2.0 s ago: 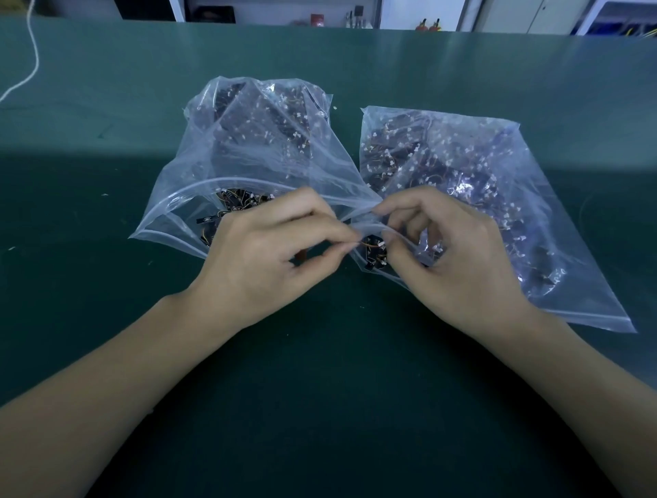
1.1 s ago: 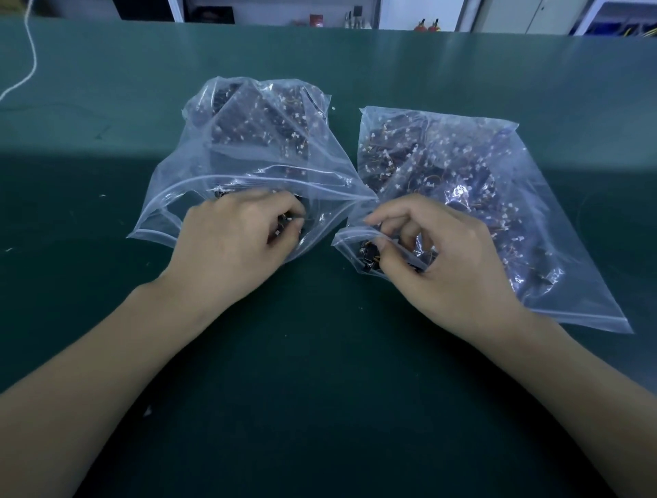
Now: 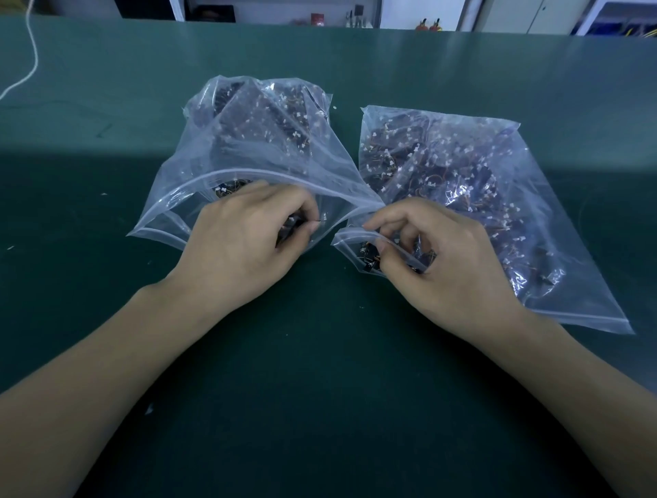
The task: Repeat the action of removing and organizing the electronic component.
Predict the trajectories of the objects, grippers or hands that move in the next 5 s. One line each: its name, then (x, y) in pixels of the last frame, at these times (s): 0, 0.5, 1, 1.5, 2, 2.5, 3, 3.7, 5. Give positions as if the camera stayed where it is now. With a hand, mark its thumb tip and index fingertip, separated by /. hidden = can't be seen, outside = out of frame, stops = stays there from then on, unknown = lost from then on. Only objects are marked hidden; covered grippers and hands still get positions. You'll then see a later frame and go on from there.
small black circuit board with wire: (298, 220) (316, 223) (358, 233) (356, 229) (357, 234) (356, 241) (357, 242) (342, 221) hidden
left hand: (306, 224)/(306, 222) (317, 216)/(324, 211) (337, 232)/(338, 221) (338, 227)/(334, 223) (341, 230)/(336, 234) (339, 237)/(330, 245) (340, 238)/(331, 247) (320, 218)/(322, 221) (294, 205)/(269, 226)
right hand: (384, 246)/(371, 230) (373, 250)/(369, 228) (379, 230)/(382, 194) (377, 231)/(372, 229) (376, 235)/(374, 234) (373, 239)/(371, 242) (374, 239)/(372, 241) (392, 261)/(381, 210) (390, 241)/(379, 223)

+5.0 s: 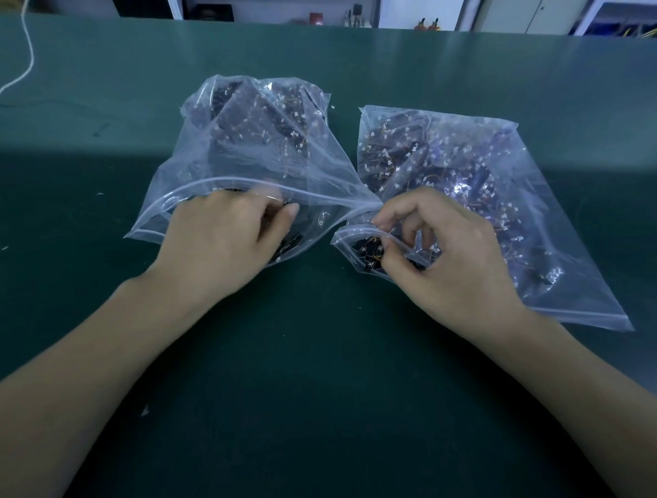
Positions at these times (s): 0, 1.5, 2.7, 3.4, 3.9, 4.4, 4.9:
small black circuit board with wire: hidden (348, 237) (355, 247) (352, 248) (371, 255) (370, 254) hidden
left hand: (292, 205)/(266, 226) (323, 223)/(328, 225) (328, 233)/(343, 235) (337, 238)/(339, 234) (331, 255)/(356, 256) (336, 260)/(355, 262) (284, 200)/(273, 217)
right hand: (388, 241)/(376, 223) (369, 238)/(366, 235) (368, 248)/(368, 247) (389, 248)/(376, 224) (384, 246)/(373, 220) (378, 246)/(370, 219) (382, 242)/(369, 217)

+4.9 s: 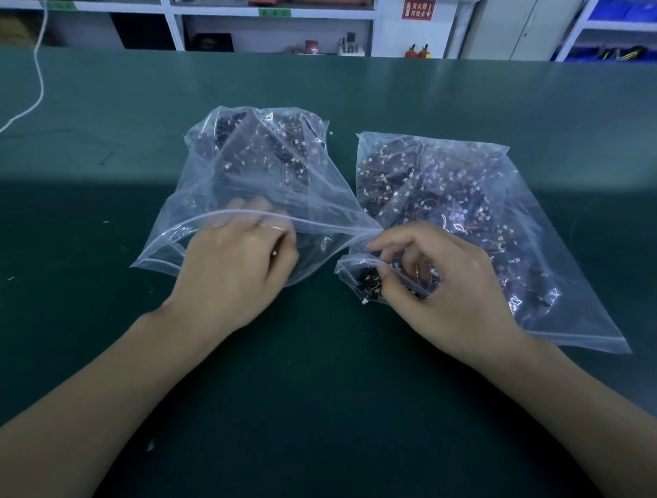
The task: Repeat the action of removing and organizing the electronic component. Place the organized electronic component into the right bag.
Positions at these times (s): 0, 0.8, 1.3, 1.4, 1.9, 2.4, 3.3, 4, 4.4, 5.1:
small black circuit board with wire: hidden hidden (355, 252) (361, 252) (358, 255) (362, 258) (361, 264) (367, 276) (375, 279) hidden
left hand: (288, 228)/(277, 244) (291, 237)/(284, 235) (329, 246)/(329, 250) (333, 246)/(332, 251) (330, 247)/(335, 246) (343, 258)/(336, 258) (342, 261)/(336, 264) (332, 264)/(333, 274) (352, 279)/(357, 284) (286, 237)/(273, 237)
right hand: (384, 268)/(371, 245) (381, 276)/(368, 255) (368, 271)/(366, 244) (373, 262)/(373, 239) (378, 259)/(379, 260) (375, 264)/(377, 258) (368, 270)/(374, 269) (393, 270)/(392, 252) (387, 268)/(385, 257) (384, 278)/(377, 258)

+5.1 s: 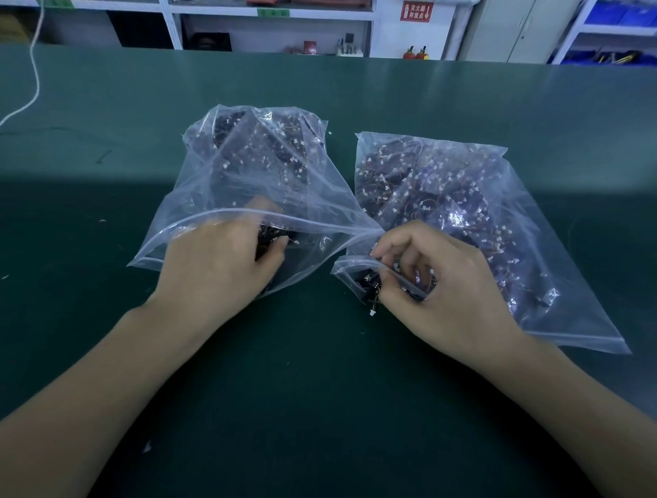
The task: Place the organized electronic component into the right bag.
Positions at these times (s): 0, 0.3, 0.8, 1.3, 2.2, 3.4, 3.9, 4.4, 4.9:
small black circuit board with wire: hidden hidden (330, 251) (352, 268) (360, 261) (369, 274) hidden hidden hidden
left hand: (286, 237)/(272, 236) (276, 237)/(259, 258) (319, 240)/(315, 247) (348, 261)/(337, 242) (335, 253)/(328, 260) (337, 253)/(338, 271) (328, 265)/(304, 284) (290, 241)/(294, 239) (306, 238)/(310, 241)
right hand: (384, 278)/(377, 258) (382, 281)/(373, 256) (370, 276)/(367, 245) (376, 264)/(373, 263) (379, 262)/(377, 261) (389, 265)/(382, 252) (385, 270)/(375, 255) stops

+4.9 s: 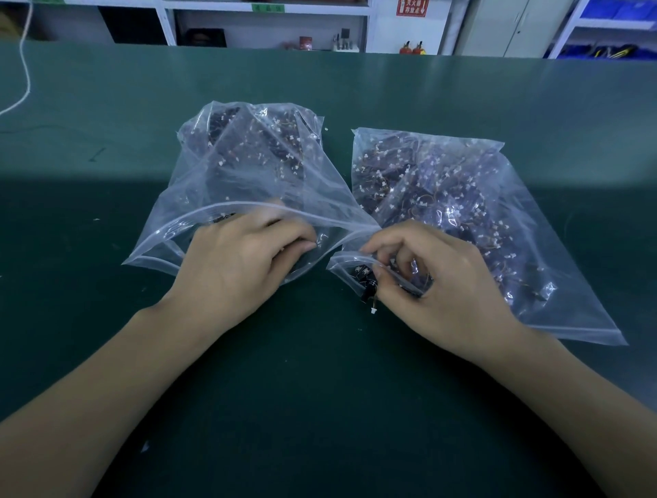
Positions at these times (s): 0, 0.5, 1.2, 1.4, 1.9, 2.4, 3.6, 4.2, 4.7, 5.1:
small black circuit board with wire: hidden (337, 252) (359, 266) (351, 272) (336, 234) (332, 230) (360, 254) (358, 258) (368, 275) (369, 275)
small black circuit board with wire: hidden hidden (353, 292) (342, 289) (350, 281) (329, 314) (318, 339) stops
left hand: (303, 235)/(307, 238) (322, 238)/(329, 235) (326, 243)/(336, 242) (325, 243)/(334, 240) (328, 236)/(341, 217) (320, 231)/(334, 222) (340, 254)/(334, 246) (343, 256)/(334, 254) (334, 261)/(335, 266) (340, 259)/(343, 271)
right hand: (381, 270)/(368, 251) (358, 283)/(359, 242) (366, 270)/(364, 257) (360, 277)/(360, 255) (363, 281)/(367, 282) (346, 309)/(350, 309) (373, 255)/(376, 252) (370, 256)/(376, 255) (391, 259)/(382, 239) (382, 259)/(376, 248)

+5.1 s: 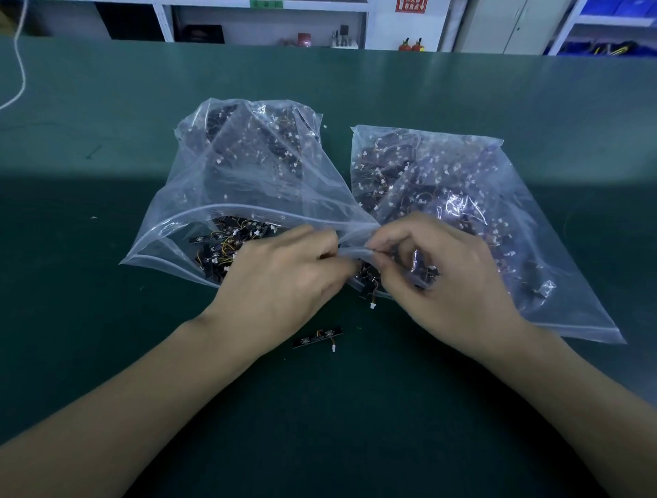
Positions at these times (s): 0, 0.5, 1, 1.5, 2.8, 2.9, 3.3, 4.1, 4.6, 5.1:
small black circuit board with wire: (317, 337) (330, 312) (344, 288) (338, 297) (357, 259) (356, 260) (349, 247) (369, 273) hidden hidden
left hand: (339, 257)/(342, 269) (352, 350)/(341, 317) (363, 297)/(339, 284) (371, 317)/(327, 289) (332, 251)/(329, 266) (332, 251)/(331, 266) (319, 239)/(338, 231) (350, 268)/(342, 279) (321, 236)/(277, 272) (306, 248)/(296, 259)
right hand: (381, 257)/(375, 246) (379, 261)/(373, 247) (364, 268)/(369, 270) (355, 284)/(359, 287) (370, 257)/(375, 268) (370, 257)/(374, 268) (389, 278)/(380, 250) (388, 267)/(380, 261) (384, 271)/(375, 257) (385, 270)/(375, 257)

